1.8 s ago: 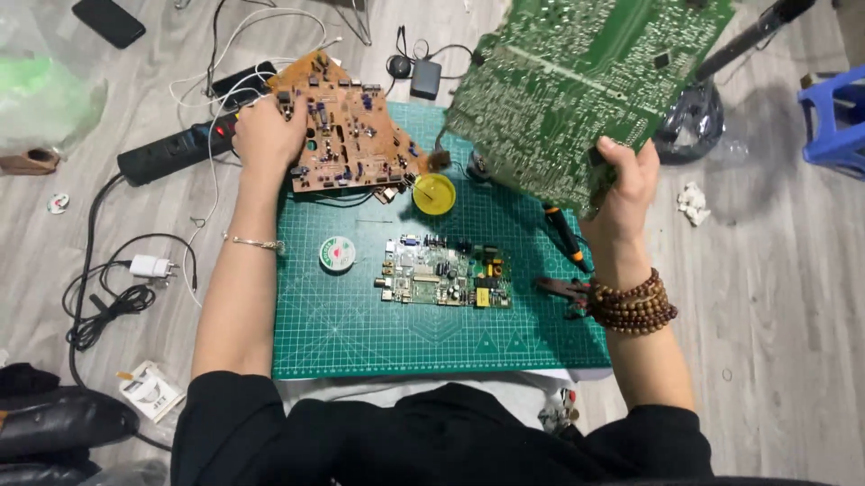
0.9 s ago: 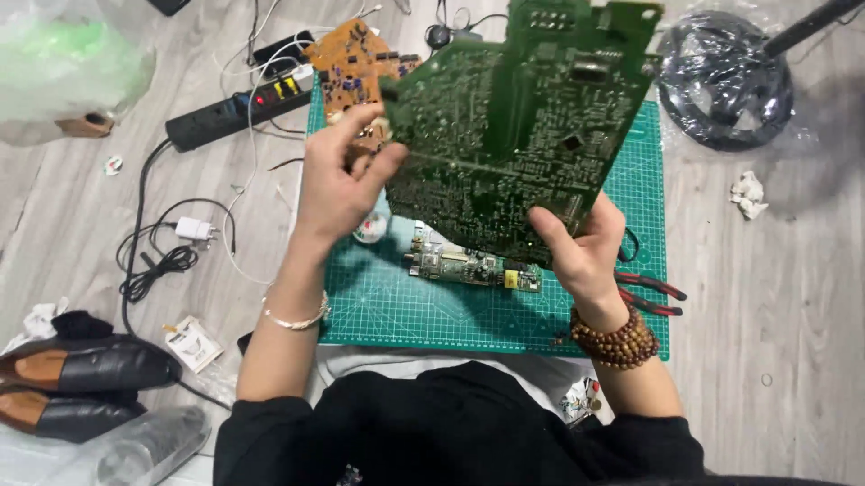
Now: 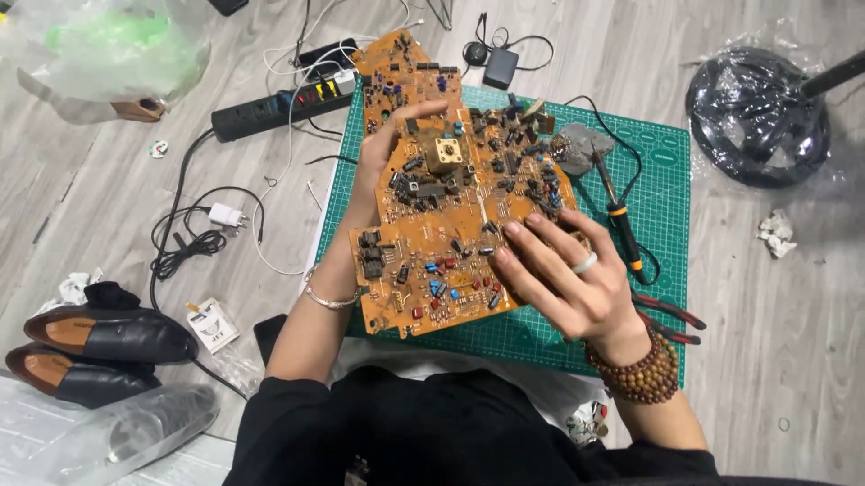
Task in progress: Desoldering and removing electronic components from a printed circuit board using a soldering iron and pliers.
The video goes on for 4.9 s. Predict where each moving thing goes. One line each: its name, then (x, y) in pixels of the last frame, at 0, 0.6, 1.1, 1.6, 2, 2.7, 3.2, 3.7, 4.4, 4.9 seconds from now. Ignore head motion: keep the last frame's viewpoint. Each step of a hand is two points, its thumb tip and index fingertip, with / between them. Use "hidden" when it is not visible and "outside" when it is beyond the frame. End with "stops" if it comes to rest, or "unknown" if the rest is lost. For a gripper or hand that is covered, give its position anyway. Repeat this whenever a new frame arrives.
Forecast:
large green-backed circuit board: (459, 223) (494, 201) (509, 215) (516, 222) (512, 227) (502, 187) (447, 270) (419, 281) (363, 271) (353, 279)
left hand: (427, 157)/(439, 109) (442, 174)/(415, 101) (434, 216)/(445, 195) (429, 212)/(454, 203) (408, 193)/(420, 197) (410, 194)/(386, 191) (362, 262)/(365, 252) (318, 302)/(316, 291) (305, 259)/(301, 270) (295, 274)/(289, 290)
right hand: (516, 263)/(495, 251) (548, 238)/(543, 222) (568, 255)/(550, 246) (578, 261)/(552, 262) (597, 231)/(637, 212) (676, 207)/(651, 191) (579, 228)/(558, 238) (536, 302)/(547, 264) (701, 440)/(686, 435) (600, 433)/(598, 429)

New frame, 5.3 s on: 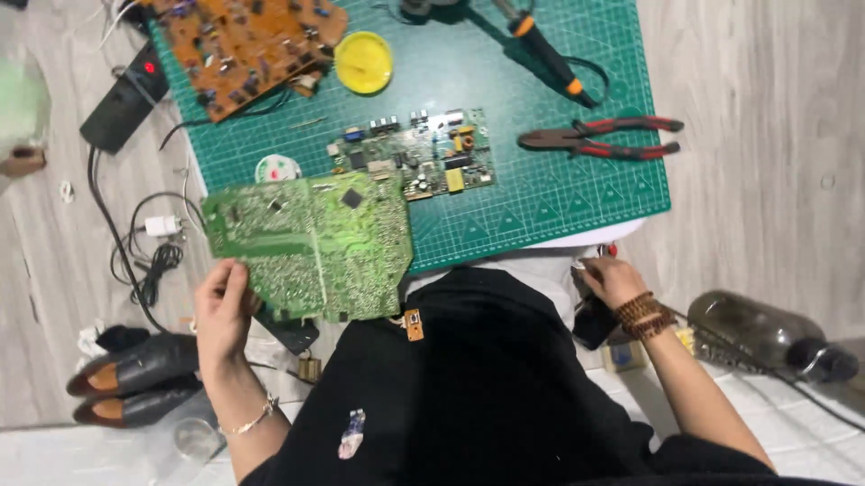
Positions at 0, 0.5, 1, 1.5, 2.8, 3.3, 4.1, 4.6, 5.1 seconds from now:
large green-backed circuit board: (316, 246) (323, 239) (323, 235) (322, 235) (293, 246) (293, 246) (301, 244) (296, 247) (289, 253)
crumpled white tissue wad: (581, 274) (596, 277) (623, 291) (572, 265) (312, 219) (315, 210) (351, 175) (315, 211) (268, 211)
left hand: (239, 267)/(245, 278) (253, 253)/(264, 258) (252, 257)/(261, 254) (254, 255)/(262, 255) (222, 252)/(247, 265) stops
right hand: (585, 278)/(588, 267) (611, 273)/(601, 268) (622, 292)/(613, 282) (579, 275)/(561, 252) (315, 213)/(315, 214) (319, 210)/(322, 209) (346, 176)/(342, 175) (322, 208)/(314, 214) (273, 206)/(266, 214)

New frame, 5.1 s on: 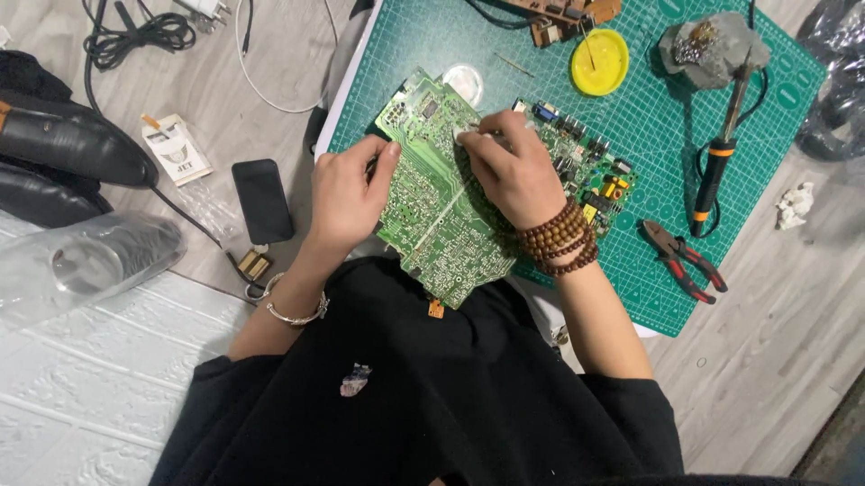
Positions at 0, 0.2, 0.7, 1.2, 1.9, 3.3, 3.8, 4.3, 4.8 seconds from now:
crumpled white tissue wad: (462, 138) (467, 143) (469, 142) (474, 145) (479, 137) (470, 145) (473, 149) (477, 143) (483, 139)
right hand: (471, 139)/(461, 140) (478, 148)/(470, 149) (478, 145)/(468, 147) (483, 149)/(474, 149) (488, 143)/(469, 133) (477, 157)/(465, 144) (488, 150)/(477, 144) (489, 153)/(473, 148) (469, 134)/(471, 130)

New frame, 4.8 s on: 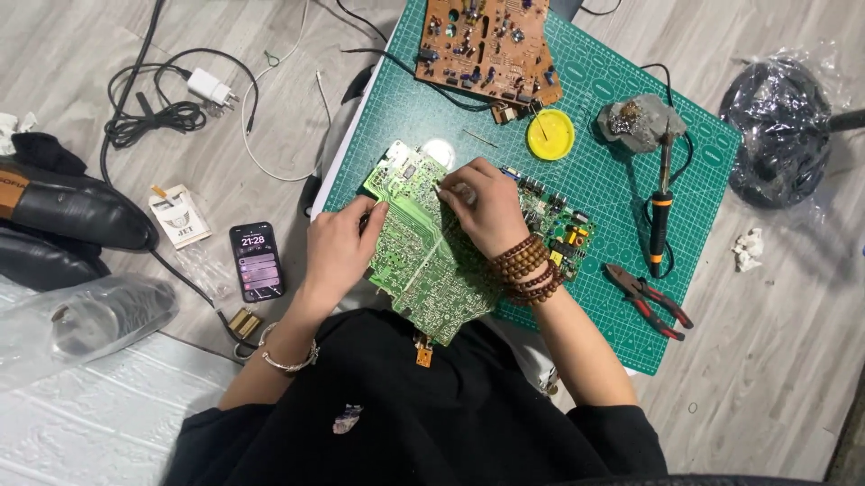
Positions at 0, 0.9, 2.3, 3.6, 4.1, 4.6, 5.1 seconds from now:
large green-backed circuit board: (432, 243) (437, 247) (437, 233) (443, 220) (440, 219) (441, 212) (442, 209)
left hand: (383, 205)/(375, 223) (384, 207)/(378, 227) (382, 196)/(380, 213) (392, 180)/(386, 187) (392, 175)/(384, 184) (391, 170)/(385, 181) (394, 164)/(386, 173)
right hand: (445, 190)/(446, 187) (456, 196)/(456, 192) (496, 271)/(490, 248) (496, 251)/(523, 224) (488, 251)/(505, 225) (486, 247)/(503, 222) (487, 245)/(499, 218)

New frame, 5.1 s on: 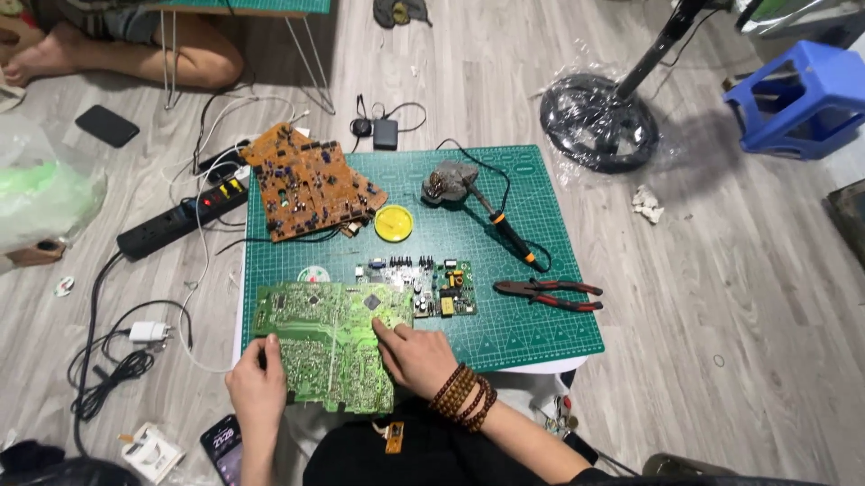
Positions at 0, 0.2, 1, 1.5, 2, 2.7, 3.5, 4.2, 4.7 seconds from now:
large green-backed circuit board: (335, 344) (331, 346) (327, 343) (328, 342) (324, 342) (329, 348) (310, 362) (290, 388) (293, 381)
crumpled white tissue wad: hidden hidden hidden (463, 400) (474, 436) (588, 393) hidden hidden hidden
small round solder spool: (314, 275) (314, 275) (314, 275) (314, 275) (314, 275) (314, 275) (314, 275) (314, 275) (280, 270)
left hand: (271, 341)/(275, 351) (268, 343)/(273, 351) (261, 340)/(265, 348) (262, 338)/(264, 347) (260, 337)/(263, 349) (263, 344)/(268, 356) (238, 367)/(252, 393) (212, 385)/(224, 412) (214, 388)/(228, 404)
right hand: (381, 344)/(376, 319) (381, 345)/(376, 318) (400, 341)/(393, 330) (451, 375)/(439, 374) (470, 429)/(468, 437) (582, 398)/(590, 384) (438, 340)/(437, 273) (392, 318)/(378, 269) (296, 291)/(284, 273)

